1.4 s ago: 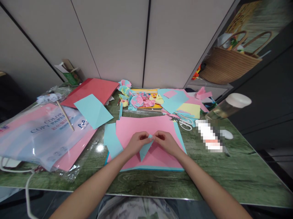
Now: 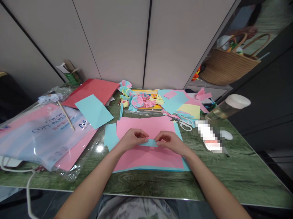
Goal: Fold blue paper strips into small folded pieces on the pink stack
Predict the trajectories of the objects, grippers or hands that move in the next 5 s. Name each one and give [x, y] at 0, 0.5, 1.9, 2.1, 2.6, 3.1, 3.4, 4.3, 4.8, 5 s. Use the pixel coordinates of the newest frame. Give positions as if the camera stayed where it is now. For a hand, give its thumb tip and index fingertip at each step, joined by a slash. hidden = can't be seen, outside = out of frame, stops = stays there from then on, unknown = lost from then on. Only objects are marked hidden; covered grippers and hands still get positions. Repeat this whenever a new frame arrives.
left hand: [148, 140]/[148, 137] [149, 143]/[149, 139] [153, 143]/[152, 142] [152, 142]/[151, 143] [152, 143]/[152, 141] [153, 142]/[152, 144] [152, 141]/[152, 144] [152, 141]/[151, 144] stops
right hand: [158, 144]/[156, 142] [159, 146]/[157, 143] [154, 142]/[154, 135] [155, 141]/[154, 136] [155, 140]/[154, 139] [154, 140]/[154, 140] [154, 138]/[154, 139] [153, 140]/[154, 140] [154, 138]/[155, 140] [154, 137]/[155, 140]

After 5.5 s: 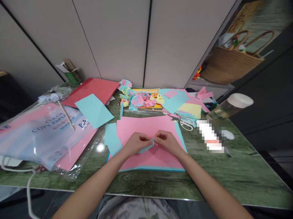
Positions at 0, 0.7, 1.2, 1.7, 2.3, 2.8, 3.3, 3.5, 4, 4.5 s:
small light blue folded paper strip: [146, 147] [146, 148] [146, 147] [146, 147] [145, 148] [145, 147] [146, 150] [146, 152] [148, 154] [148, 154]
left hand: [153, 141]/[151, 145] [152, 142]/[152, 144] [152, 139]/[151, 143] [152, 140]/[151, 144] [152, 140]/[150, 144] [151, 139]/[151, 142] [151, 139]/[151, 140] [150, 140]/[149, 141] [151, 139]/[148, 141] [151, 139]/[150, 137]
right hand: [154, 138]/[155, 141] [154, 137]/[157, 141] [154, 139]/[155, 141] [155, 137]/[156, 140] [154, 139]/[156, 142] [153, 141]/[155, 143] [153, 145]/[154, 146] stops

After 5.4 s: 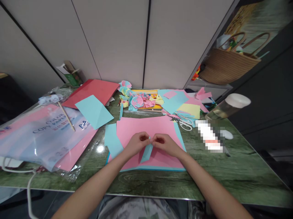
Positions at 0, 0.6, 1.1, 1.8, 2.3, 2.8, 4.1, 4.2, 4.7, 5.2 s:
small light blue folded paper strip: [147, 152] [147, 153] [149, 141] [149, 140] [150, 140] [154, 131] [151, 135] [151, 135] [152, 134] [153, 134]
left hand: [153, 139]/[150, 141] [152, 140]/[150, 143] [151, 137]/[151, 134] [151, 138]/[151, 133] [151, 138]/[152, 135] [149, 137]/[149, 129] [155, 141]/[151, 129] [155, 140]/[152, 131] [153, 137]/[152, 133] [153, 136]/[152, 134]
right hand: [153, 144]/[154, 145] [153, 145]/[154, 146] [156, 136]/[157, 139] [158, 135]/[155, 129] [157, 138]/[156, 133] [163, 133]/[162, 132] [159, 133]/[161, 132] [158, 135]/[159, 132] [157, 133]/[156, 136] [156, 133]/[155, 135]

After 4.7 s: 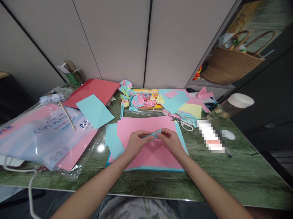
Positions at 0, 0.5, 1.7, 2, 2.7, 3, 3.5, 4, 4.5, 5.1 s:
right hand: [158, 134]/[157, 136] [157, 133]/[156, 135] [161, 130]/[160, 134] [161, 130]/[160, 133] [158, 132]/[159, 137] [156, 135]/[157, 137] [159, 133]/[162, 139] [161, 131]/[164, 137] [160, 130]/[162, 136] [156, 134]/[159, 139]

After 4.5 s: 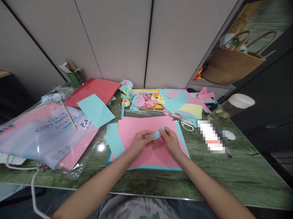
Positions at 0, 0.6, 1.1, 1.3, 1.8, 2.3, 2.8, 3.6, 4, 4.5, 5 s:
small light blue folded paper strip: [156, 134] [156, 135] [157, 135] [156, 134] [158, 133] [159, 133] [158, 130] [152, 135] [151, 139] [154, 139] [154, 134]
left hand: [155, 136]/[156, 134] [155, 137]/[154, 133] [156, 138]/[154, 132] [155, 136]/[154, 131] [154, 135]/[153, 132] [154, 136]/[154, 132] [153, 135]/[152, 129] [150, 135]/[156, 136] [150, 139]/[156, 142] [153, 138]/[157, 144] [155, 139]/[154, 132]
right hand: [161, 130]/[163, 136] [157, 133]/[160, 139] [160, 132]/[162, 140] [162, 131]/[165, 138] [165, 128]/[168, 136] [165, 128]/[166, 134] [158, 134]/[159, 134] [159, 138]/[156, 133] [161, 138]/[160, 136] [160, 135]/[159, 136] [162, 132]/[161, 132]

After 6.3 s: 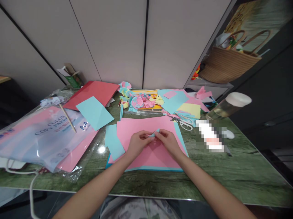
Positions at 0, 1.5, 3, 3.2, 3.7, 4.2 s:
left hand: [154, 138]/[152, 134] [153, 138]/[152, 135] [153, 138]/[152, 134] [152, 138]/[151, 134] [152, 137]/[151, 133] [154, 138]/[153, 141]

